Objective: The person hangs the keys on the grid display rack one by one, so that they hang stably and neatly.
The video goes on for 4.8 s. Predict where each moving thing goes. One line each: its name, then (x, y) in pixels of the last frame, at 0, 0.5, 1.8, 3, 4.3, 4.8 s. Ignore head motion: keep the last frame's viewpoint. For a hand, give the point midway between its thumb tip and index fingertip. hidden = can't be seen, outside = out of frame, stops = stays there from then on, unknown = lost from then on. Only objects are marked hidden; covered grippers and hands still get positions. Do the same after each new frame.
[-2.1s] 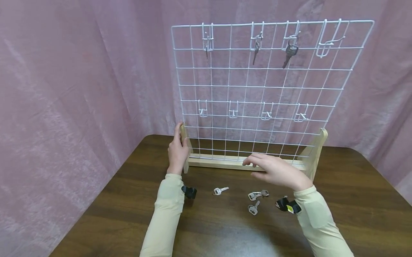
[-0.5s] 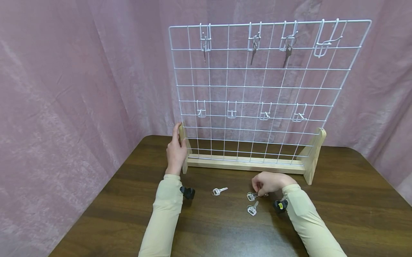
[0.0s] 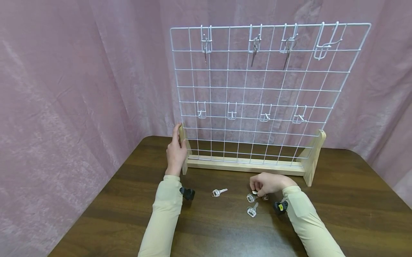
silver key with ring: (261, 194) (261, 193) (257, 191) (258, 195) (258, 172) (261, 169)
right hand: (255, 192) (254, 190) (262, 192) (264, 194) (257, 166) (260, 164)

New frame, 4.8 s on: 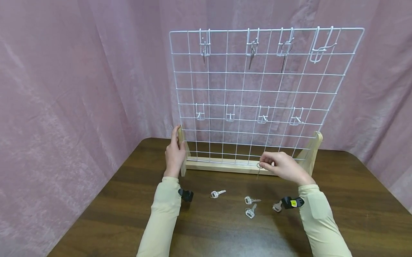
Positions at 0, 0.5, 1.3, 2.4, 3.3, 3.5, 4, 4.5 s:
silver key with ring: (259, 170) (259, 169) (279, 142) (327, 63) (337, 50) (334, 54) (329, 61) (322, 63)
right hand: (258, 165) (258, 163) (279, 135) (333, 43) (347, 29) (345, 34) (338, 44) (331, 47)

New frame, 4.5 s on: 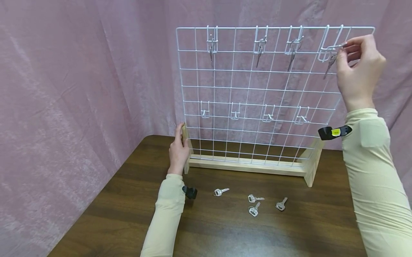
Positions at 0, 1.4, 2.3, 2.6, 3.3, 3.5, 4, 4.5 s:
right hand: (341, 45) (294, 133) (266, 160) (260, 168) (252, 194) (253, 195) stops

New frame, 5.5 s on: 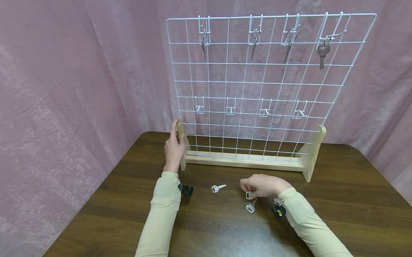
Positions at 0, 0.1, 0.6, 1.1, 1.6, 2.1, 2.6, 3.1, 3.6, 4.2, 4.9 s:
silver key with ring: (250, 195) (252, 196) (251, 184) (253, 165) (259, 163) (257, 158) (243, 143) (221, 135) (201, 124) (199, 120) (200, 117)
right hand: (247, 194) (247, 193) (247, 178) (250, 162) (256, 155) (254, 149) (238, 136) (214, 126) (195, 114) (194, 109) (196, 112)

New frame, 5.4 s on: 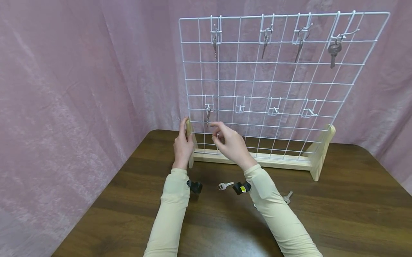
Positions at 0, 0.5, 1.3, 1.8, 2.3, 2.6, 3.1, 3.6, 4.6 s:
silver key with ring: (225, 186) (225, 186) (225, 186) (225, 186) (227, 190) (232, 194) (234, 193) (238, 193) (237, 166)
right hand: (210, 131) (210, 163) (216, 183) (222, 188) (224, 192) (226, 193) (226, 192) (227, 193) (234, 163)

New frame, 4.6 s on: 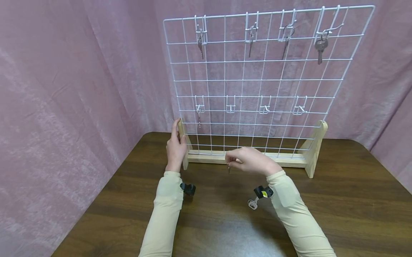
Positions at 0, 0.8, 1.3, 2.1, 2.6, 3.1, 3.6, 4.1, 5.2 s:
silver key with ring: (229, 167) (234, 156) (238, 150) (231, 118) (231, 116) (229, 118) (230, 115) stops
right hand: (227, 164) (231, 149) (234, 140) (230, 109) (229, 111) (229, 111) (233, 121) (236, 167) (247, 202)

